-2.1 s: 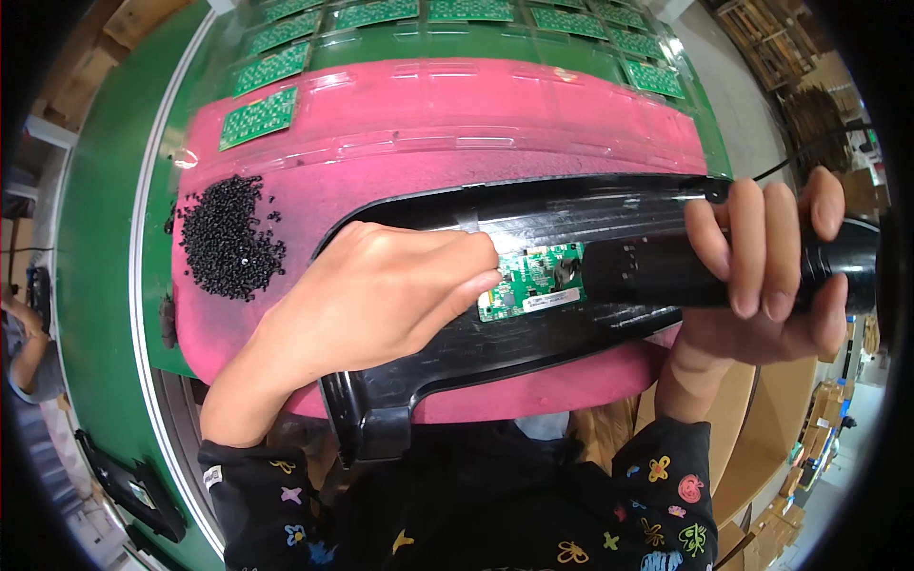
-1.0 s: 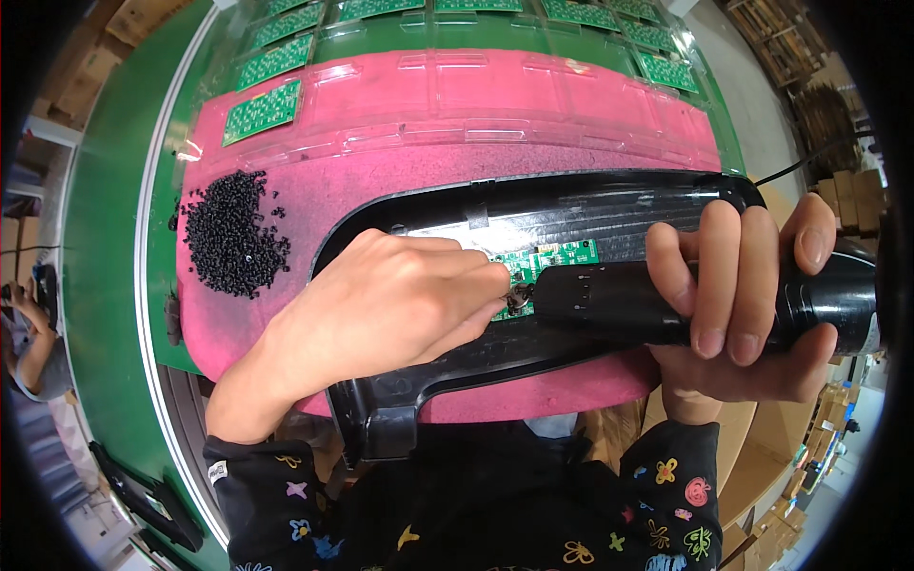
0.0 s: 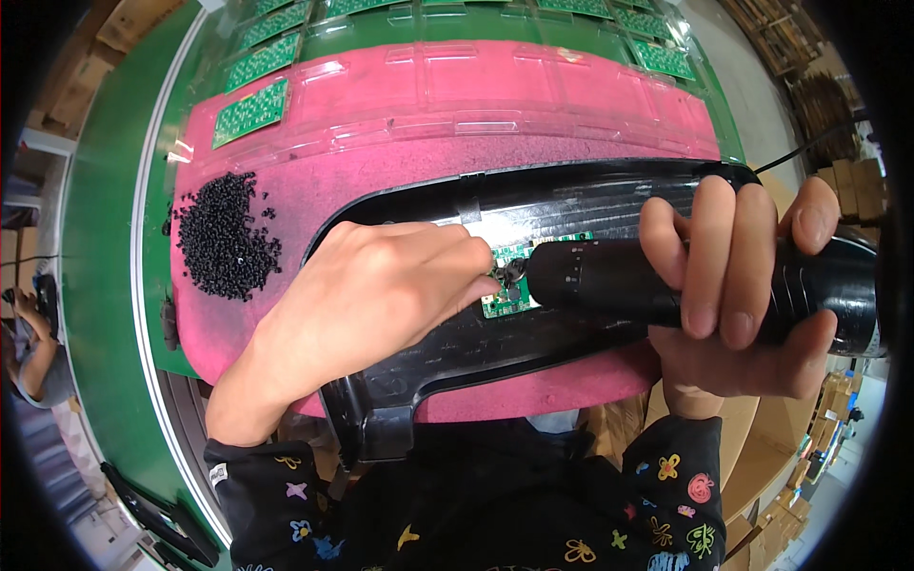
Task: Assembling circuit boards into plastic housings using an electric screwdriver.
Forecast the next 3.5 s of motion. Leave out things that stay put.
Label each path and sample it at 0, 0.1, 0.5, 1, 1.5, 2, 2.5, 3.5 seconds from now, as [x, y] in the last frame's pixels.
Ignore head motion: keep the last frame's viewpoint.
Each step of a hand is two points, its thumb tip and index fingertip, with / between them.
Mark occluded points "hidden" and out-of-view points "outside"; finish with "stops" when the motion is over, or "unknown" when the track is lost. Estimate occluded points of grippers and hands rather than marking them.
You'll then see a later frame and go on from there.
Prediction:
black electric screwdriver: [683, 283] [678, 274] [665, 256] [661, 187] [698, 294] [703, 301] [673, 338] [707, 333]
black plastic housing with green circuit board: [531, 317] [531, 317] [531, 317] [531, 317] [531, 317] [514, 325] [505, 336] [527, 338]
left hand: [471, 292]/[463, 276] [472, 286]/[457, 269] [453, 252]/[425, 242] [446, 264]/[435, 242] [472, 303]/[463, 276] [450, 245]/[442, 237] [462, 257]/[457, 240] [483, 327]/[469, 300]
right hand: [825, 365]/[818, 219] [816, 362]/[806, 213] [749, 292]/[698, 158] [554, 215]/[544, 111] [861, 330]/[832, 236] [809, 367]/[756, 235] [613, 523]/[623, 327] [853, 388]/[838, 299]

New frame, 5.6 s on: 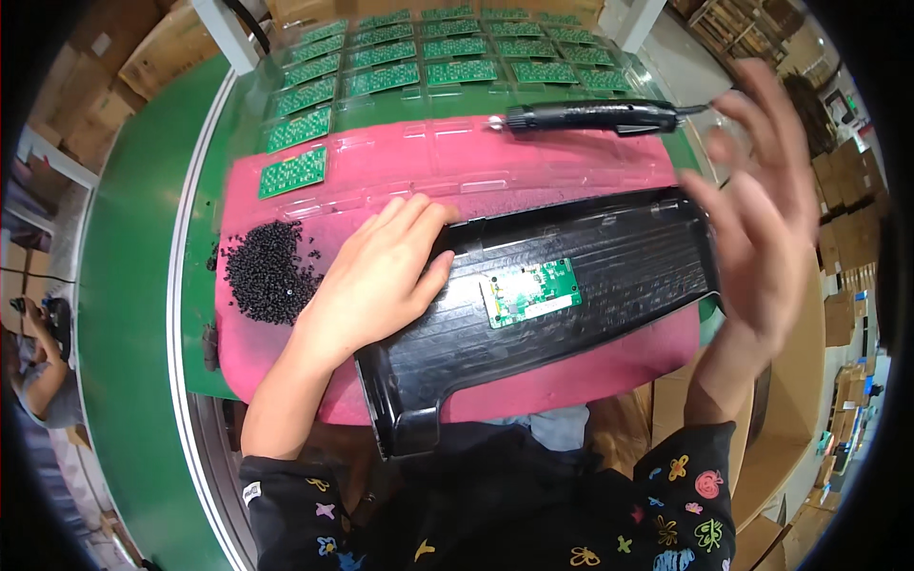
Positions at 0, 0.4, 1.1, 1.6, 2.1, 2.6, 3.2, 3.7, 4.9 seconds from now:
black plastic housing with green circuit board: [531, 293] [567, 273] [569, 271] [219, 26] hidden hidden hidden [112, 406] [112, 406]
black plastic housing: hidden [806, 327] [806, 327] [806, 327] [806, 327] [754, 365] hidden [694, 366] [564, 286]
green circuit board: [641, 104] [641, 104] [641, 104] [641, 104] [641, 104] [641, 104] [641, 104] [641, 104] [620, 76]
left hand: [447, 254]/[453, 215] [439, 247]/[439, 205] [423, 224]/[423, 203] [139, 353]/[117, 331] [113, 213]/[125, 204] [232, 178]/[225, 142] [628, 477]/[690, 424] [494, 394]/[517, 335] [469, 226]/[456, 213]

